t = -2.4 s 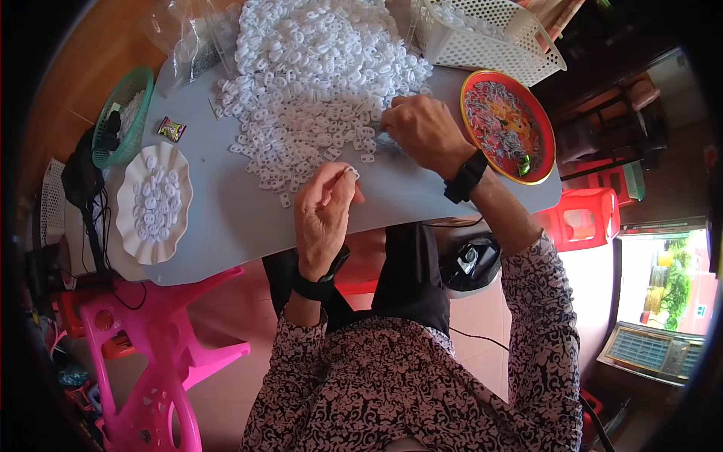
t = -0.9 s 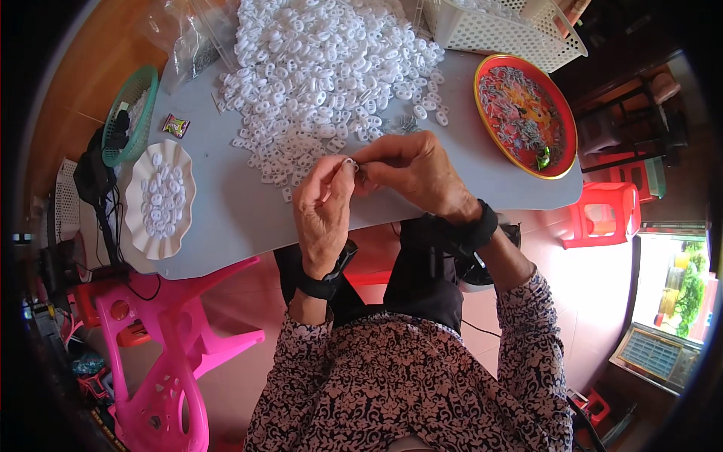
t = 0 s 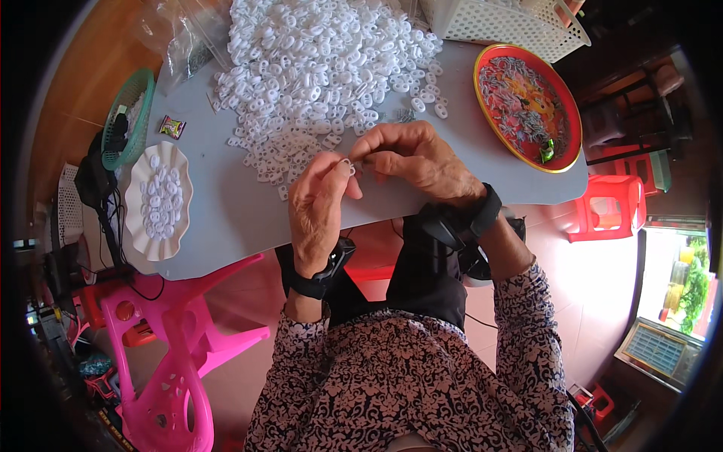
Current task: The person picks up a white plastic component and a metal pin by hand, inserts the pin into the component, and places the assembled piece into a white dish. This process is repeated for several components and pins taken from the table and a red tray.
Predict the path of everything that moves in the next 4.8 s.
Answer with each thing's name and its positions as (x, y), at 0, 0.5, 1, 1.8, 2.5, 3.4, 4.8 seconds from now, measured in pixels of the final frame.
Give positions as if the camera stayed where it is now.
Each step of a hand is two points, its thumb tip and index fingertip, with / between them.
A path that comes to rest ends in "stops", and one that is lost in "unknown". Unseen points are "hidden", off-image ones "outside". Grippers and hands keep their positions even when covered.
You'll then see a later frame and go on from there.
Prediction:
small flat white plastic piece: (349, 167) (355, 171) (353, 168) (354, 160) (362, 164) (371, 140) (387, 140)
left hand: (342, 162)/(352, 170) (352, 169)/(360, 173) (350, 166)/(356, 169) (353, 162)/(356, 169) (364, 167)/(368, 167) (312, 167)/(322, 164) (377, 174)/(366, 148)
right hand: (372, 165)/(357, 159) (371, 168)/(362, 161) (371, 159)/(362, 155) (368, 156)/(363, 150) (373, 153)/(369, 158) (375, 139)/(371, 145) (394, 141)/(392, 139)

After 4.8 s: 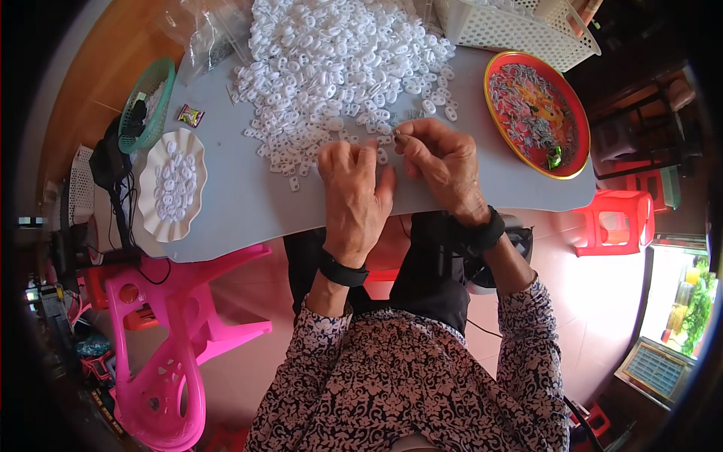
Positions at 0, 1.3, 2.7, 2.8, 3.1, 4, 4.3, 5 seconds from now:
small flat white plastic piece: (396, 138) (395, 150) (391, 160) (391, 160) (389, 159) hidden hidden hidden
left hand: (385, 171)/(375, 145) (372, 156)/(374, 146) (381, 149)/(384, 157) (380, 149)/(383, 157) (378, 147)/(381, 156) (373, 148)/(376, 156) (374, 151)/(375, 167) (374, 149)/(386, 168)
right hand: (403, 139)/(401, 137) (406, 147)/(394, 145) (400, 155)/(390, 138) (399, 157)/(389, 139) (399, 158)/(391, 141) (390, 166)/(387, 146) (381, 177)/(385, 155) (388, 168)/(388, 156)

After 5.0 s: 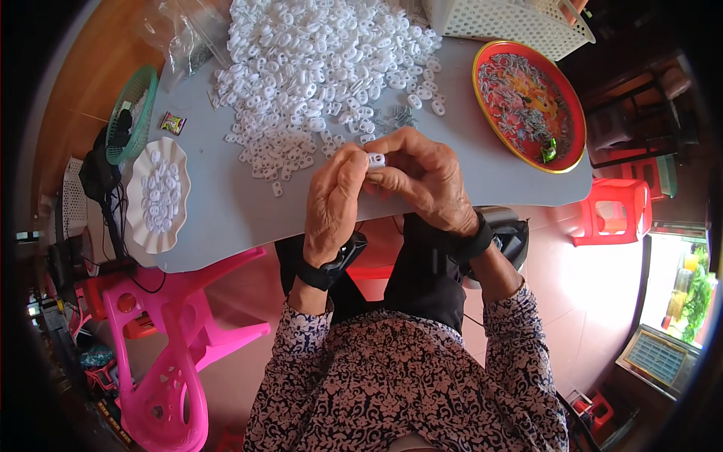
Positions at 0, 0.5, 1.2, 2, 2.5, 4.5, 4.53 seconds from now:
left hand: (358, 151)/(372, 169) (342, 152)/(357, 159) (325, 148)/(338, 145) (322, 148)/(339, 154) (325, 151)/(338, 149) (358, 155)/(359, 151) (360, 156)/(361, 152)
right hand: (373, 169)/(374, 157) (452, 15)/(439, 20) (371, 87)/(365, 83) (370, 116)/(368, 110) (364, 119)/(363, 114) (376, 149)/(372, 152) (377, 149)/(373, 151)

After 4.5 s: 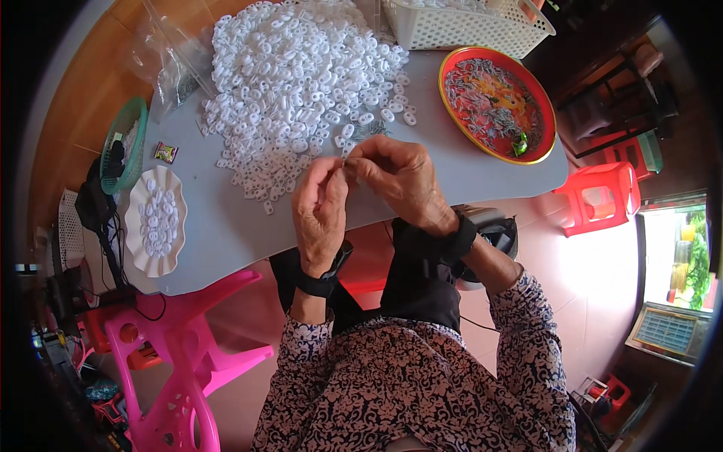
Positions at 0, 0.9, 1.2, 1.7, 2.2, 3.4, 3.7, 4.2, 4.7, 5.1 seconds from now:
small flat white plastic piece: (343, 165) (344, 165) (341, 170) (348, 176) (354, 178) (355, 171) (354, 168) (377, 125) hidden hidden
left hand: (340, 169)/(341, 166) (341, 170)/(344, 169) (339, 172)/(341, 170) (341, 175)/(344, 178) (350, 178)/(348, 180) (353, 173)/(354, 171) (354, 172)/(353, 169) (306, 173)/(309, 168) (339, 175)/(336, 166) (336, 172)/(334, 165)
right hand: (355, 162)/(352, 164) (354, 117)/(357, 114) (349, 111)/(347, 105) (356, 171)/(351, 167) (360, 165)/(364, 148) (366, 155)/(362, 162) (363, 163)/(359, 167) (385, 120)/(377, 124) (350, 123)/(348, 125) (344, 127)/(346, 125)

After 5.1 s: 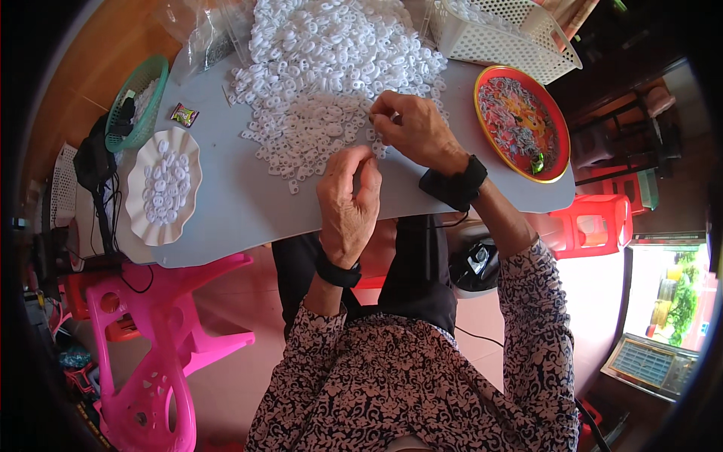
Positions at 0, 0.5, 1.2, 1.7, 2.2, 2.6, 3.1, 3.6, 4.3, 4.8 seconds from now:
white oval plastic shell: hidden (367, 146) (361, 149) (368, 151) (365, 149) (377, 155) (378, 155) (380, 167) (380, 173) (379, 154)
left hand: (368, 162)/(367, 155) (368, 160)/(363, 148) (349, 150)/(360, 145) (355, 149)/(364, 151) (353, 146)/(364, 150) (363, 151)/(370, 160) (368, 151)/(369, 158) (369, 156)/(374, 172) (372, 162)/(372, 182) (363, 156)/(374, 181)
right hand: (379, 119)/(379, 118) (379, 129)/(373, 134) (388, 162)/(381, 156) (390, 166)/(384, 151) (392, 167)/(388, 149) (394, 164)/(387, 149) (387, 165)/(380, 146) (375, 181)/(375, 162) (376, 183)/(385, 170) (389, 154)/(381, 152)

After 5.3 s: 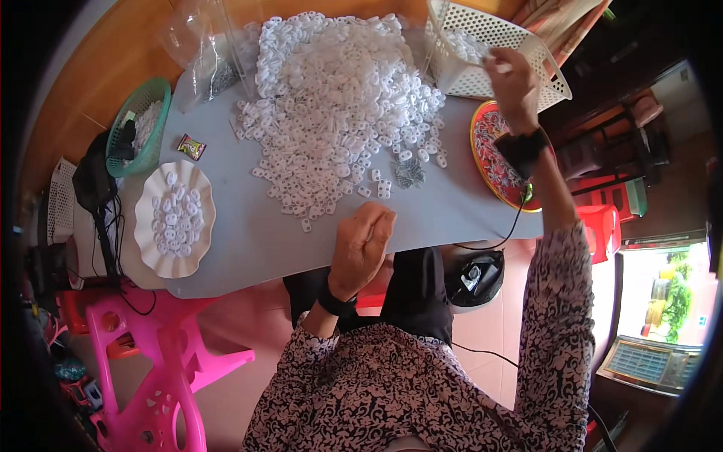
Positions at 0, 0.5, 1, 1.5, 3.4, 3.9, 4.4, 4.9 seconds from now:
small white plastic piece: hidden hidden (361, 178) (370, 195) hidden hidden hidden hidden
left hand: (391, 215)/(386, 223) (359, 206)/(370, 221) (361, 193)/(361, 188) (369, 198)/(366, 191) (349, 201)/(349, 187) (357, 201)/(352, 188) (355, 206)/(351, 193) (356, 208)/(352, 197)
right hand: (489, 61)/(493, 53) (353, 170)/(344, 160) (374, 181)/(365, 171) (383, 176)/(378, 176) (373, 174)/(381, 175) (372, 177)/(377, 169) (370, 177)/(372, 165) (366, 173)/(375, 164)

